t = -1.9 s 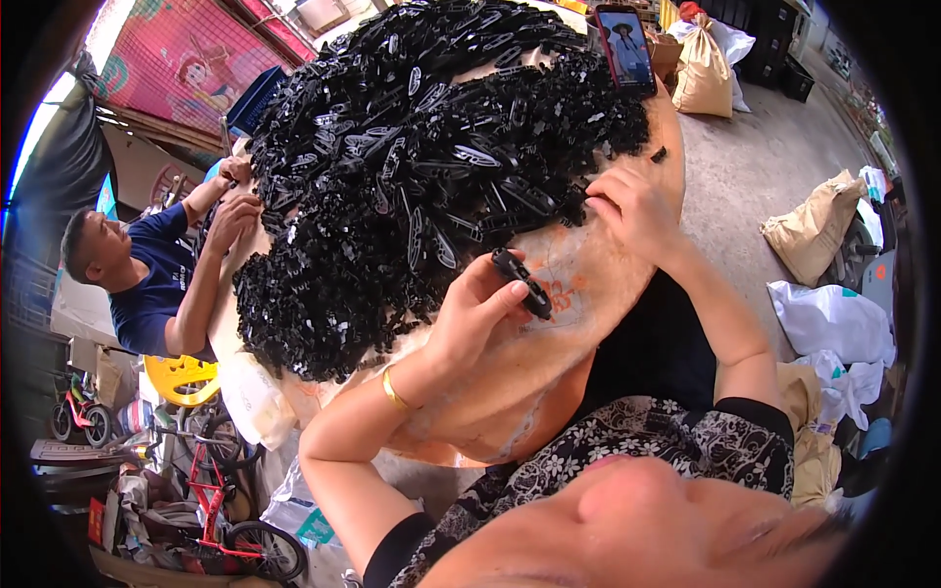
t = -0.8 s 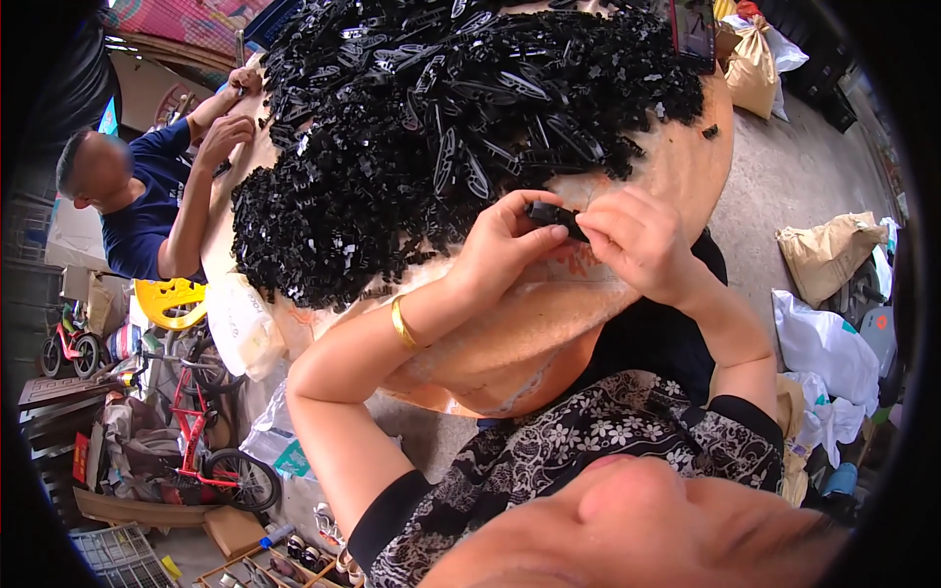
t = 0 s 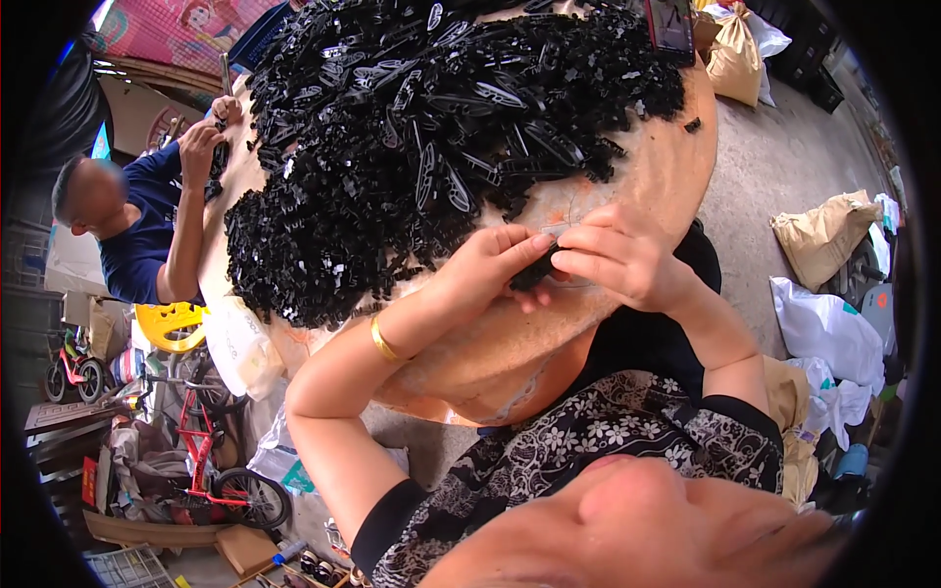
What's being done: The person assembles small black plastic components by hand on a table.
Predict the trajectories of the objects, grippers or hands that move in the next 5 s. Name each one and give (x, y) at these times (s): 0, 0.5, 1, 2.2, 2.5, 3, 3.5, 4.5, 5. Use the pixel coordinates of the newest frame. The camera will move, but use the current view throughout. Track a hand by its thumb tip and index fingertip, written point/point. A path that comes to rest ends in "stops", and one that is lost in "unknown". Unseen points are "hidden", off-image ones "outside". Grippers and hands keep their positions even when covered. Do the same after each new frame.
black oval plastic clip body: (535, 268) (556, 257) (612, 317) hidden hidden hidden hidden hidden hidden
black oval plastic clip body: hidden hidden hidden (541, 139) (520, 146) (558, 212) (563, 226) (549, 205) (550, 239)
small black plastic insert: (692, 125) (692, 125) (692, 125) (671, 129) (650, 142) (586, 181) (577, 212) (590, 160) hidden
left hand: (547, 243)/(559, 252) (549, 277)/(565, 236) (572, 303)/(578, 257) (507, 191)/(517, 159) (514, 171)/(507, 149) (533, 190)/(567, 210) (542, 197)/(566, 228) (540, 187)/(556, 187) (543, 196)/(570, 222)
right hand: (585, 272)/(566, 257) (576, 273)/(567, 236) (630, 327)/(623, 300) (674, 131)/(675, 123) (632, 134)/(635, 123) (601, 183)/(599, 172) (593, 214)/(586, 207) (597, 170)/(587, 160) (596, 226)/(579, 217)

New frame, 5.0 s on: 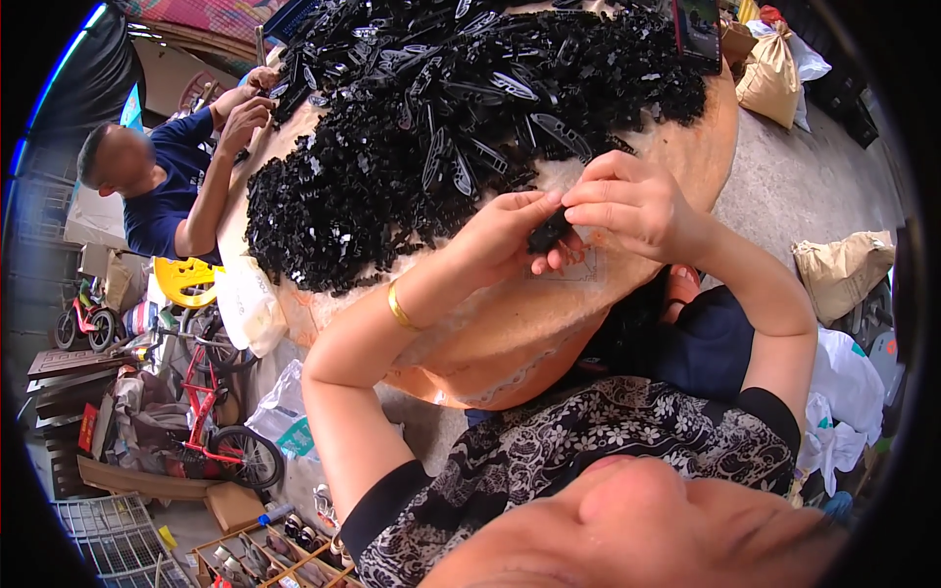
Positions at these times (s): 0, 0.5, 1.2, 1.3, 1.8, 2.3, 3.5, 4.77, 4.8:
black oval plastic clip body: (550, 231) (567, 213) (576, 233) (582, 249) stops
black oval plastic clip body: hidden hidden hidden hidden (473, 154) (569, 208) (572, 206) (546, 205) (546, 208)
left hand: (548, 188)/(574, 216) (566, 233)/(569, 196) (532, 197)/(538, 169) (494, 173)/(506, 140) (481, 145)/(483, 124) (554, 212)/(555, 188) (559, 213)/(563, 193) (532, 168)/(555, 162) (536, 171)/(558, 166)
right hand: (597, 222)/(579, 211) (592, 219)/(574, 186) (595, 243)/(592, 213) (597, 226)/(602, 197) (620, 173)/(619, 157) (623, 166)/(619, 148) (601, 178)/(609, 165) (595, 209)/(582, 202) (594, 211)/(581, 203)

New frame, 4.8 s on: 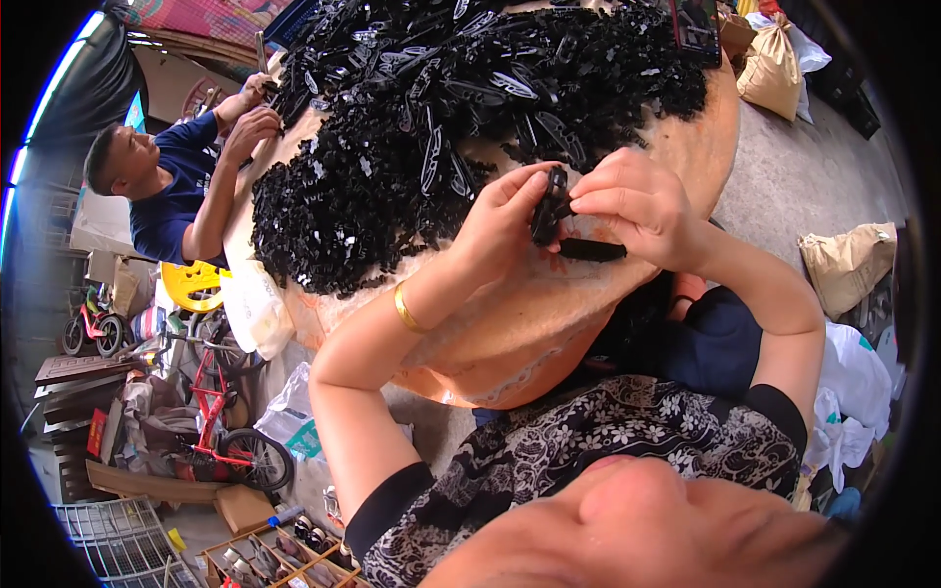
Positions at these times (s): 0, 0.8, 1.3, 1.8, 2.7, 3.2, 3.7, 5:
black oval plastic clip body: (550, 206) (550, 203) (566, 205) (601, 264) stops
black oval plastic clip body: (560, 137) (560, 137) (560, 137) (559, 142) (560, 201) (551, 194) (557, 200) (569, 246)
left hand: (539, 169)/(561, 165) (569, 218)/(571, 189) (558, 222)/(564, 189) (571, 207)/(569, 185) (560, 211)/(560, 191) (558, 201)/(556, 178) (564, 211)/(558, 179) (514, 154)/(500, 125)
right hand: (598, 209)/(584, 201) (601, 223)/(584, 205) (589, 214)/(580, 186) (580, 155)/(575, 118) (590, 174)/(598, 164) (585, 203)/(583, 193) (578, 213)/(564, 179) (571, 201)/(567, 192)

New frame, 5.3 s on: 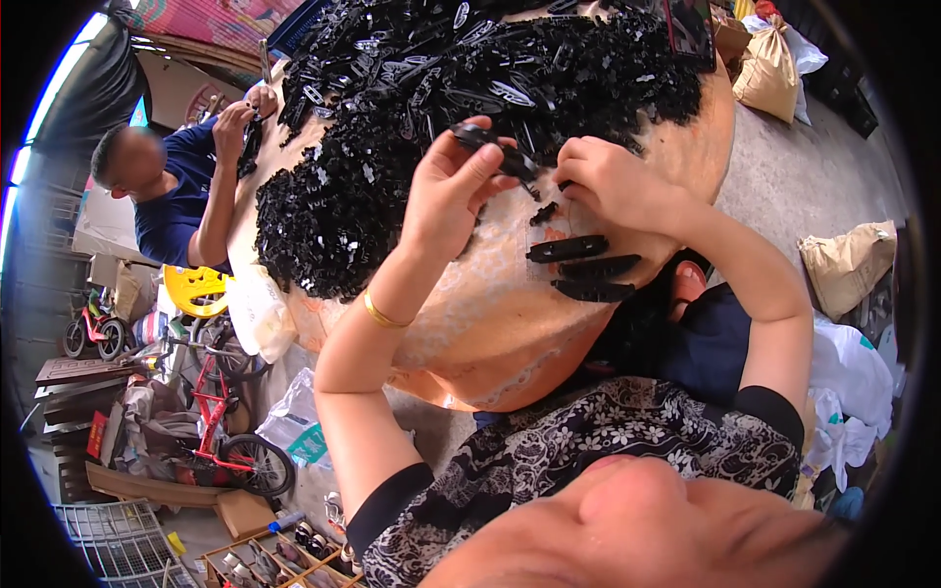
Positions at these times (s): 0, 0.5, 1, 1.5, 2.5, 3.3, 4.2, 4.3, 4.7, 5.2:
black oval plastic clip body: (494, 151) (554, 197) (555, 193) (548, 223) (568, 259) stops
black oval plastic clip body: hidden (462, 180) (462, 180) (462, 180) (471, 167) (544, 202) (537, 188) (536, 189) (548, 196) (559, 238)
small black plastic insert: (565, 185) (583, 166) (560, 184) (561, 193) hidden hidden hidden hidden hidden hidden
left hand: (495, 149)/(488, 123) (547, 202)/(546, 175) (550, 200)/(549, 175) (543, 189)/(565, 206) (502, 176)/(469, 166) (546, 206)/(544, 179) (547, 201)/(538, 167) (546, 200)/(537, 167) (548, 213)/(543, 175) (456, 149)/(422, 116)
right hand: (570, 193)/(562, 182) (590, 170)/(573, 146) (579, 187)/(572, 179) (583, 220)/(571, 214) (580, 247)/(572, 233) (575, 185)/(579, 171) (576, 203)/(568, 194) (575, 203)/(567, 189) (571, 212)/(560, 186) (565, 182)/(557, 159)

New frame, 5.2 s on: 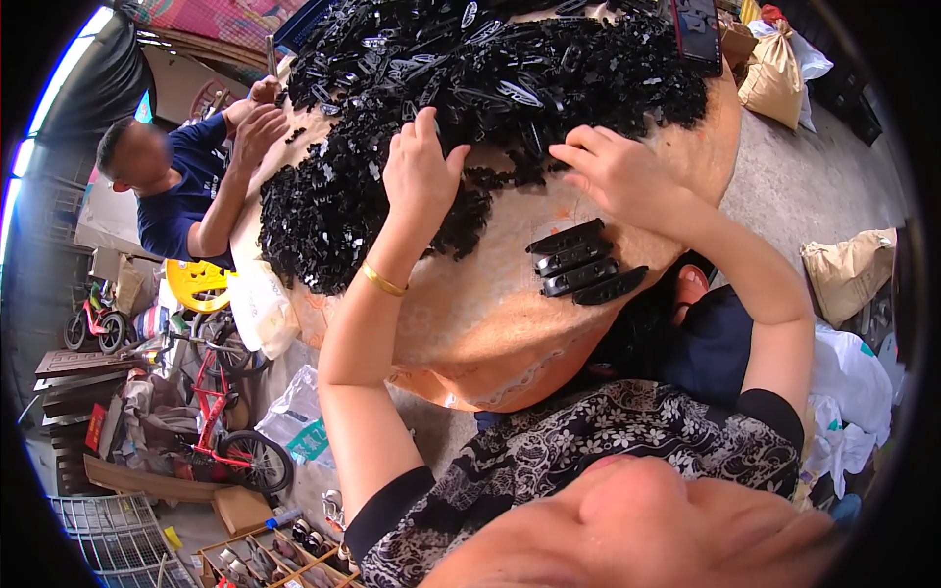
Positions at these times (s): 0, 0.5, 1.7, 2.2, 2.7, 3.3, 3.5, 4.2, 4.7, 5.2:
black oval plastic clip body: hidden hidden (534, 183) (555, 183) (560, 220) stops
black oval plastic clip body: hidden hidden hidden hidden hidden hidden hidden (499, 107) (571, 169) (555, 169)
left hand: (463, 148)/(429, 114) (440, 141)/(421, 99) (545, 188)/(546, 166) (554, 195)/(542, 156) (452, 154)/(441, 127) (464, 152)/(464, 119) (464, 150)/(461, 122) (511, 126)/(504, 108) (561, 177)/(554, 150) (548, 158)/(555, 140)
right hand: (572, 183)/(564, 159) (579, 186)/(582, 174) (579, 209)/(565, 190) (573, 203)/(563, 179) (612, 164)/(613, 140) (607, 167)/(606, 156) (607, 165)/(596, 144) (600, 173)/(597, 156) (588, 165)/(587, 147) (597, 160)/(596, 148)

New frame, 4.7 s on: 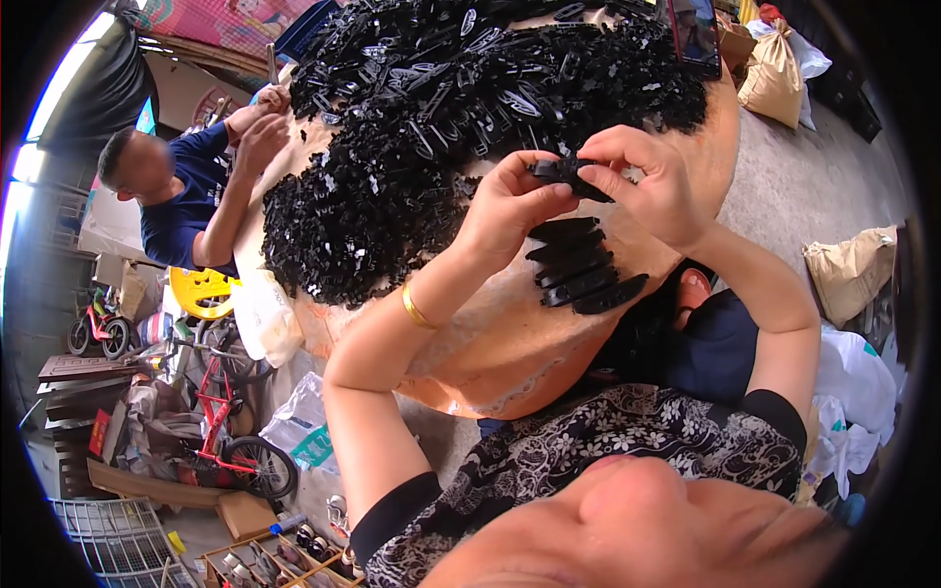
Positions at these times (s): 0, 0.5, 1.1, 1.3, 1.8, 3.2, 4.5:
black oval plastic clip body: (570, 178) (554, 178) (558, 209) (569, 209) (577, 213) hidden hidden
black oval plastic clip body: hidden hidden hidden hidden hidden (570, 209) (582, 230)
small black plastic insert: (573, 165) (581, 159) (574, 196) hidden hidden hidden hidden
left hand: (560, 186)/(554, 158) (548, 167)/(554, 149) (571, 221)/(574, 196) (562, 228)/(566, 187) (508, 156)/(521, 126) (579, 225)/(571, 200) (576, 236)/(579, 210)
right hand: (587, 174)/(586, 156) (596, 169)/(595, 157) (595, 210)/(589, 197) (593, 216)/(579, 186) (595, 220)/(588, 200) (602, 189)/(601, 172) (605, 181)/(606, 149)

